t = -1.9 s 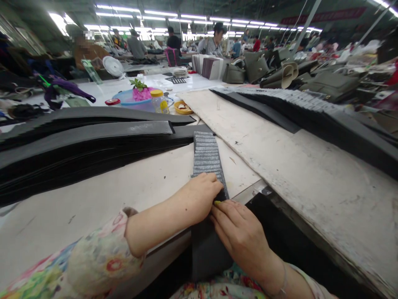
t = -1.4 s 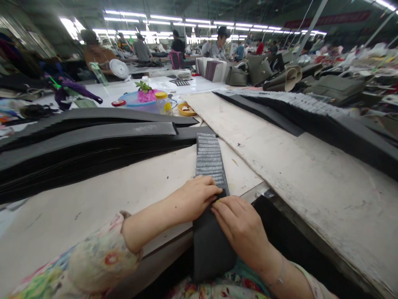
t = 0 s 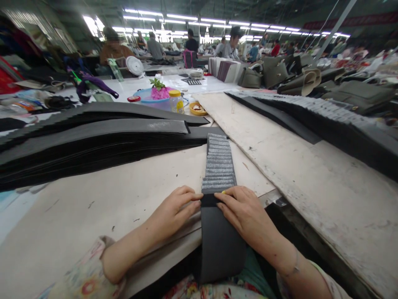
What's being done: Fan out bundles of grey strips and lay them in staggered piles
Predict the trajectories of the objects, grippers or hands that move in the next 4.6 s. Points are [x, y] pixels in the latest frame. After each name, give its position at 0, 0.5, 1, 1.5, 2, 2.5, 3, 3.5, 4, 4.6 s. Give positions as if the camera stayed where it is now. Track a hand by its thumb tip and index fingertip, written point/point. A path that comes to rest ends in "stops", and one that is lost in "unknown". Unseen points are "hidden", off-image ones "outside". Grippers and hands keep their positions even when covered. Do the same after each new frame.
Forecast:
left hand: [198, 203]/[204, 201] [200, 191]/[204, 186] [202, 189]/[202, 192] [209, 188]/[211, 189] [221, 190]/[219, 188] [223, 192]/[232, 190] [226, 192]/[233, 193] [225, 199]/[231, 200] [214, 198]/[219, 192] [209, 199]/[212, 197]
right hand: [220, 205]/[214, 196] [222, 206]/[216, 196] [222, 206]/[216, 195] [223, 207]/[216, 196] [224, 209]/[220, 199] [225, 210]/[220, 202] [226, 216]/[220, 202] [227, 210]/[222, 204] [224, 202]/[224, 184] [221, 203]/[218, 195]

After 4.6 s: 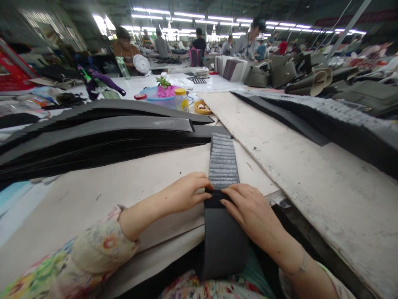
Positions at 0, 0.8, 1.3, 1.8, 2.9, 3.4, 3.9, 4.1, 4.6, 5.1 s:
bundle of dark grey strips with folded black ends: [225, 242] [224, 242] [225, 250] [227, 249] [213, 282] [145, 233] [94, 198] [62, 224] stops
left hand: [212, 197]/[215, 195] [207, 218]/[203, 186] [216, 232]/[208, 189] [216, 230]/[211, 190] [199, 258]/[201, 229] unknown
right hand: [224, 201]/[221, 194] [223, 200]/[215, 193] [239, 172]/[231, 192] [242, 194]/[245, 207] [230, 185]/[218, 201] [221, 201]/[217, 205] [221, 205]/[215, 205] [219, 201]/[213, 201] [212, 198]/[217, 206] [214, 198]/[211, 215]

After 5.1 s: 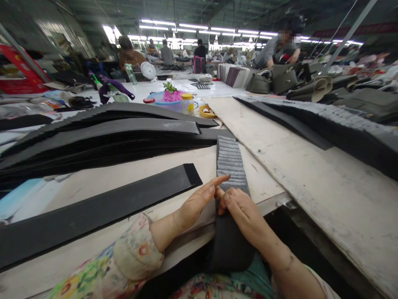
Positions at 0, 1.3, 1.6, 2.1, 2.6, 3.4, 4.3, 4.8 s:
fanned stack of grey strips with whitish glued ends: [232, 189] [232, 189] [232, 189] [232, 189] [232, 189] [234, 193] [232, 203] [232, 203]
small yellow tool: hidden hidden [226, 207] hidden hidden [242, 184] [243, 203] hidden
left hand: [213, 187]/[228, 178] [207, 174]/[216, 167] [223, 197]/[227, 179] [224, 201]/[224, 177] [223, 201]/[225, 179] [222, 200]/[224, 181] [239, 190]/[244, 185] [239, 194]/[241, 193]
right hand: [224, 196]/[221, 213] [222, 202]/[227, 216] [220, 214]/[232, 227] [267, 235]/[256, 214] [251, 195]/[244, 187] [256, 201]/[249, 186] [243, 219]/[237, 210] [243, 218]/[237, 209]

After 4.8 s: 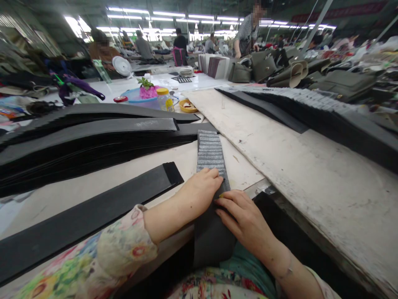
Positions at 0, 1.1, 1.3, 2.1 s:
fanned stack of grey strips with whitish glued ends: [211, 198] [210, 189] stops
left hand: [217, 188]/[220, 186] [205, 189]/[205, 181] [203, 189]/[204, 181] [193, 194]/[198, 188]
right hand: [220, 211]/[214, 203] [216, 188]/[210, 177] [212, 187]/[207, 178] [210, 190]/[197, 185]

